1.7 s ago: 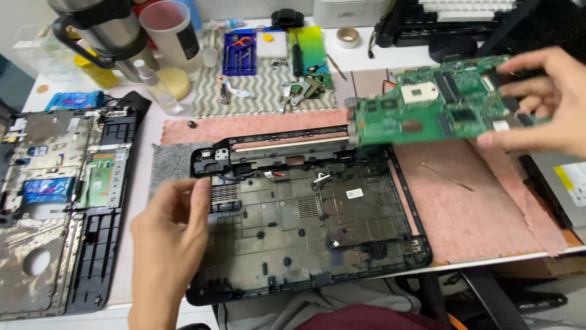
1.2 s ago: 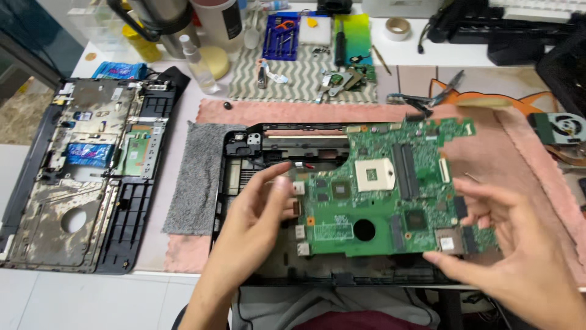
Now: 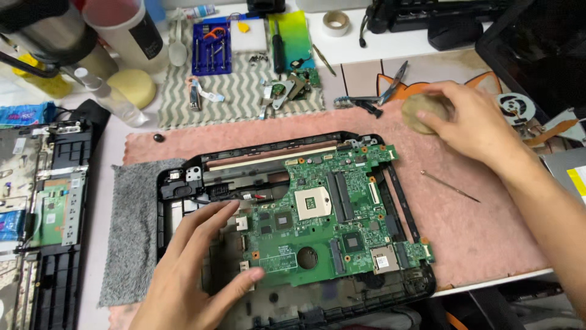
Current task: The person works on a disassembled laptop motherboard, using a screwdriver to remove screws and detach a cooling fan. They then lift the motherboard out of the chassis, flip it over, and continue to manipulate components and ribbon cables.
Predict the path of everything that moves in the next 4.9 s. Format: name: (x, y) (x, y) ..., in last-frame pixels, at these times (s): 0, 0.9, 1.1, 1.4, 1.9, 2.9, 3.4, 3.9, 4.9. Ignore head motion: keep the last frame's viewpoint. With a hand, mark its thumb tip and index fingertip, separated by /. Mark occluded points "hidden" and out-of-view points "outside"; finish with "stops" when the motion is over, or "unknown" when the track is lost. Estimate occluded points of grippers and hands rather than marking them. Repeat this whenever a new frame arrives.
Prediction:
round yellowish disc: (424, 113) (379, 89) (369, 84) stops
square CPU chip: (299, 88) (299, 88) (299, 88) (290, 91) (317, 127) (316, 226) (303, 204) (304, 200) (297, 192)
left hand: (257, 274)/(237, 208) (155, 218)/(159, 210) (128, 216)/(133, 209) (135, 213)/(138, 207) (157, 218)/(156, 211) (318, 229)/(315, 209) (307, 211)/(309, 176) (294, 219)/(283, 179) (301, 220)/(289, 155)
right hand: (423, 119)/(425, 95) (305, 59)/(305, 53) (306, 79)/(301, 73) (303, 106)/(294, 81) (343, 151)/(333, 116) (357, 226)/(332, 180) (338, 208)/(307, 185) (327, 223)/(300, 187) (327, 227)/(304, 182)

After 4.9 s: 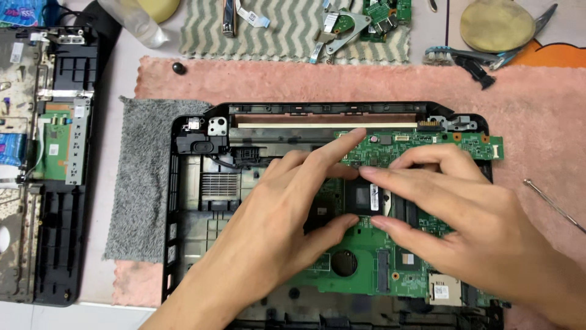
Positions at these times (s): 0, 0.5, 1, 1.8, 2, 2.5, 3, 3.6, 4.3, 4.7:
square CPU chip: (363, 197) (366, 196) (367, 196) (369, 196) (369, 197) (359, 197) (358, 199) (363, 223) (366, 198) (367, 196)
left hand: (355, 225)/(361, 136) (357, 218)/(369, 161) (369, 220)/(371, 204) (373, 219)/(370, 205) (373, 220)/(365, 206) (362, 219)/(344, 201) (361, 221)/(339, 207) (366, 236)/(337, 228) (371, 218)/(363, 189) (373, 217)/(375, 204)
right hand: (382, 233)/(368, 172) (430, 166)/(423, 142) (432, 162)/(423, 150) (420, 177)/(412, 171) (418, 178)/(411, 172) (403, 222)/(393, 213) (452, 152)/(438, 136) (479, 138)/(464, 127) (465, 140)/(453, 132) (457, 140)/(446, 132)

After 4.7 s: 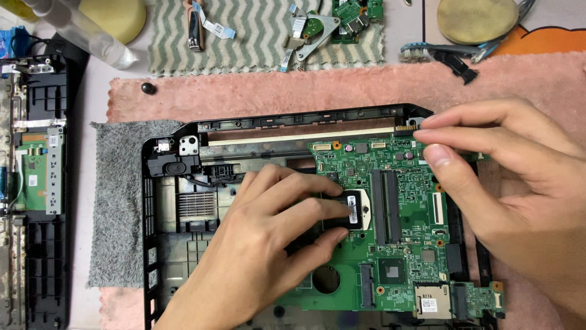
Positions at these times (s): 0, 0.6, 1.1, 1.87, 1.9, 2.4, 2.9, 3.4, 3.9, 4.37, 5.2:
thin silver screwdriver: (573, 215) (573, 215) (573, 215) (524, 220) (503, 227) (382, 208) (384, 214) (369, 209) (364, 209) (367, 208) (381, 211)
left hand: (345, 236)/(347, 221) (346, 247)/(347, 230) outside/(349, 221) (355, 324)/(342, 233) (355, 325)/(341, 232) (356, 324)/(338, 229) (354, 323)/(338, 229) (354, 325)/(336, 231) (354, 325)/(336, 232) (355, 325)/(334, 232) outside/(340, 225)
right hand: (431, 146)/(420, 138) (429, 147)/(417, 139) outside (499, 233)/(488, 219) (477, 239)/(466, 223) (383, 214)/(371, 207) (380, 224)/(371, 210) (380, 218)/(420, 222) (363, 215)/(417, 225) (371, 216)/(424, 215) (356, 237)/(341, 210)

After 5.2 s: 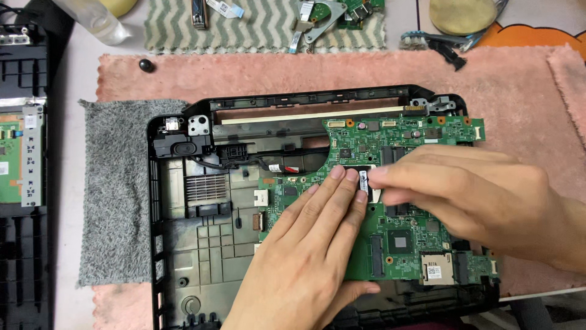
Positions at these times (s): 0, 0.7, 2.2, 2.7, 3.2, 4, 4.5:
green laptop motherboard: (374, 213) (374, 213) (374, 213) (378, 196) (378, 204) (393, 217) (412, 262)
thin silver screwdriver: (403, 178) (420, 182) (510, 134) stops
cooling fan with copper heat pipe: hidden hidden outside outside outside (449, 166) (423, 192)
left hand: (384, 297)/(365, 196) (386, 296)/(366, 196) (233, 226)/(203, 197) (274, 220)/(254, 179) (283, 214)/(272, 181) (263, 213)/(288, 178) (285, 263)/(303, 219)
right hand: (384, 204)/(376, 175) (414, 169)/(417, 175) outside (582, 125)/outside outside (452, 269)/(404, 101) (443, 282)/(404, 164)

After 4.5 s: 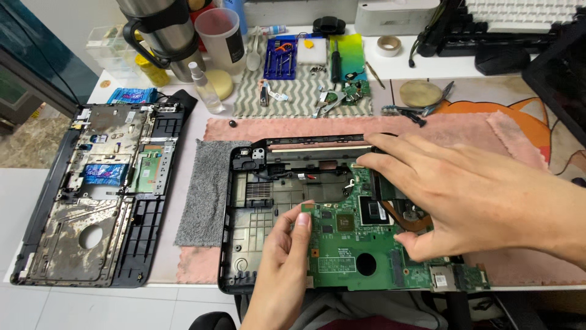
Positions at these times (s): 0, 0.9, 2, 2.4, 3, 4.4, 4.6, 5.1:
green laptop motherboard: (389, 238) (380, 252) (374, 249) (377, 254) (372, 254) (384, 254) (383, 251) (386, 247)
cooling fan with copper heat pipe: (396, 197) (334, 204) (321, 214) (324, 216) (330, 207) stops
right hand: (407, 246)/(369, 165) (343, 252)/(294, 174) (324, 252)/(284, 188) (328, 259)/(289, 196) (355, 245)/(357, 224) (472, 175)/(473, 170) (445, 146)/(446, 143) (330, 126)/(335, 124)

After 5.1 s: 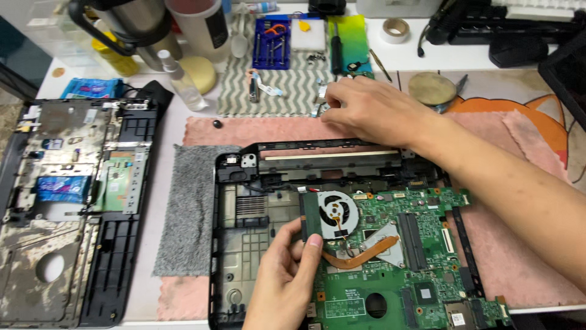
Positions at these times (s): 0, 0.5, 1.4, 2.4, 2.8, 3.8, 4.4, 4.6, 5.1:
green laptop motherboard: (396, 266) (396, 267) (399, 268) (388, 277) (388, 278) (385, 279) (384, 278) (384, 277) (386, 283)
small screwdriver bit: hidden hidden (319, 128) (339, 238) (337, 245) (334, 252) (341, 250) (345, 244) hidden
right hand: (332, 125)/(337, 123) (328, 119)/(338, 120) (323, 139)/(328, 127) (356, 249)/(344, 226) (357, 260)/(341, 241) (366, 242)/(352, 259) (352, 258)/(393, 242) (352, 263)/(386, 241) (370, 237)/(394, 252)

